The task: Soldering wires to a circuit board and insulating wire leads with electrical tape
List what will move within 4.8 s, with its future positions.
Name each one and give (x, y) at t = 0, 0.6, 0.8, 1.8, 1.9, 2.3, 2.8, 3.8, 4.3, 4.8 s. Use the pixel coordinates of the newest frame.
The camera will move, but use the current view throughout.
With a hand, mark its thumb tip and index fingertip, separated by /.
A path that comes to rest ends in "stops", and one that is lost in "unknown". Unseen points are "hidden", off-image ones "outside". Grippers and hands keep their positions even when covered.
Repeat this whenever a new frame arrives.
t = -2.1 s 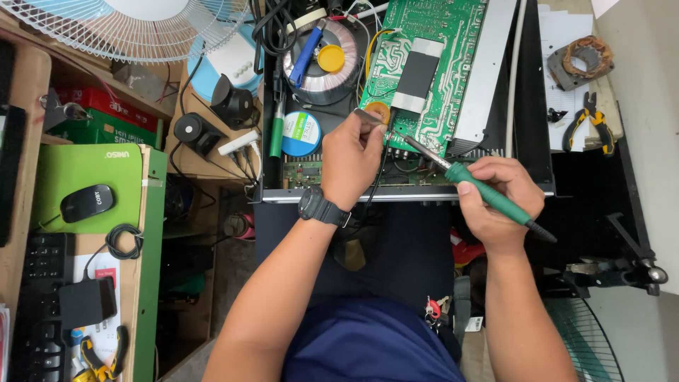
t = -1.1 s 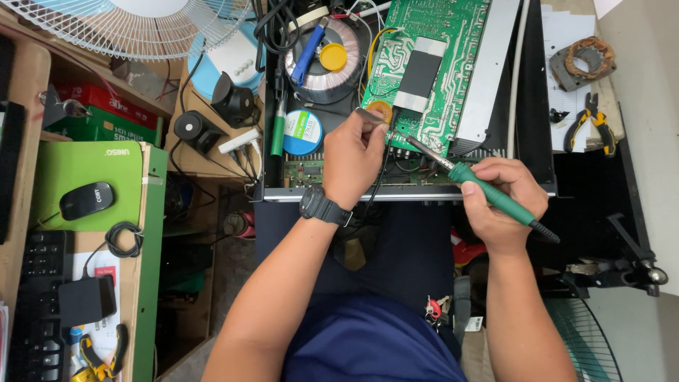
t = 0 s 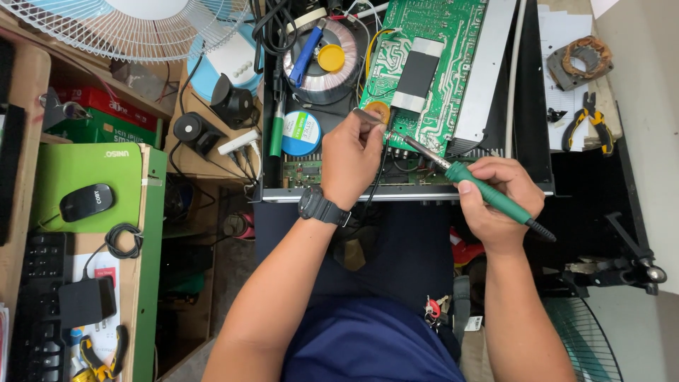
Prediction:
green-handled soldering iron: (472, 183) (470, 182) (470, 182) (472, 182) (472, 183) (473, 183) (472, 182) (474, 184) (475, 181) (518, 170)
right hand: (466, 175)/(478, 175) (463, 173)/(475, 174) (464, 174)/(476, 174) (466, 174)/(478, 174) (467, 176)/(478, 177) (467, 175)/(479, 176) (468, 175)/(480, 177) (467, 176)/(478, 178) (469, 174)/(478, 176) (540, 154)/(535, 170)

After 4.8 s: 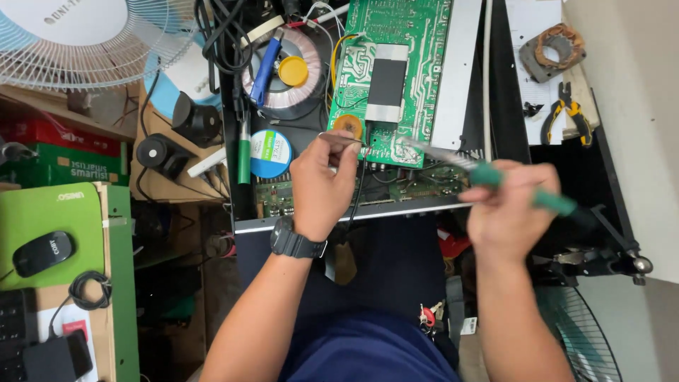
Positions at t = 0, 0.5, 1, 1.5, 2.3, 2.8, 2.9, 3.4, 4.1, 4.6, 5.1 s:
green-handled soldering iron: (499, 181) (525, 166) (535, 183) (532, 182) (529, 172) (580, 158) (576, 154) (564, 154) (595, 268) (554, 239) (473, 206)
right hand: (520, 164)/(516, 180) (560, 152)/(538, 174) (516, 181)/(532, 172) (513, 184)/(522, 172) (522, 158)/(532, 165) (628, 151)/(615, 161) (622, 151)/(601, 155) (602, 157)/(577, 154) (591, 267)/(604, 264) (542, 232)/(570, 217) (461, 206)/(472, 195)

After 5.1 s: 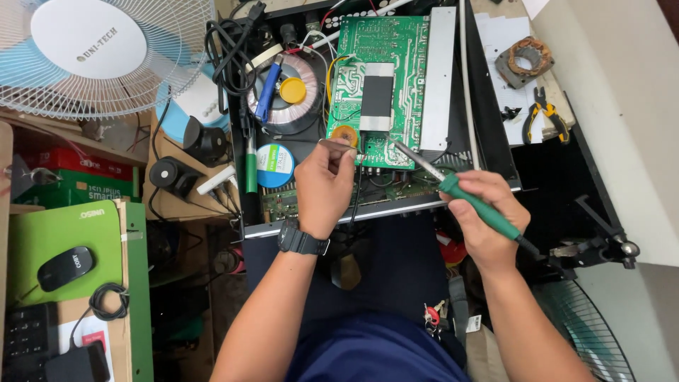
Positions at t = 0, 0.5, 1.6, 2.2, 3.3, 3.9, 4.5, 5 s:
green-handled soldering iron: (463, 195) (452, 206) (432, 212) stops
small metal tweezers: (338, 146) (336, 147) (336, 147) (343, 149) (345, 150) (350, 154) stops
right hand: (451, 196)/(461, 185) (439, 202)/(454, 195) (420, 209)/(432, 200) stops

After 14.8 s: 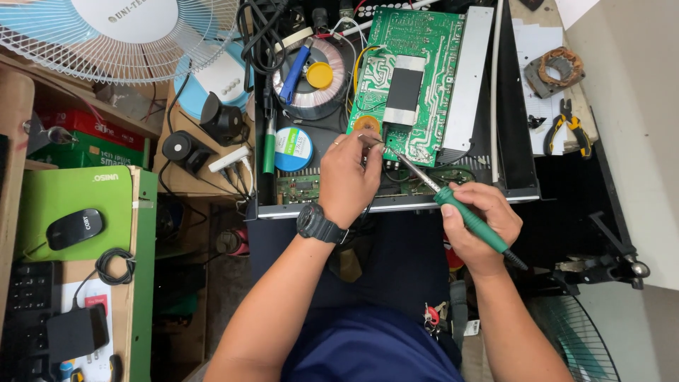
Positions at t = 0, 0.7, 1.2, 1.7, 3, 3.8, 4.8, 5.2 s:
green-handled soldering iron: (454, 205) (461, 203) (455, 203) (543, 172) (612, 49) (598, 67) stops
small metal tweezers: (371, 140) (352, 136) (341, 144) (342, 147) (343, 149) (347, 141) (383, 147) (426, 141)
left hand: (378, 144)/(377, 143) (367, 142)/(364, 136) (354, 152)/(352, 147) (355, 155)/(352, 152) (357, 156)/(356, 152) (357, 150)/(355, 143) (381, 152)/(385, 146) (360, 149)/(365, 143)
right hand: (447, 201)/(456, 195) (458, 199)/(470, 195) (457, 200)/(468, 194) (544, 173)/(557, 169) (579, 54)/(660, 26) (390, 191)/(379, 197) (388, 151)/(384, 143) (435, 136)/(434, 137)

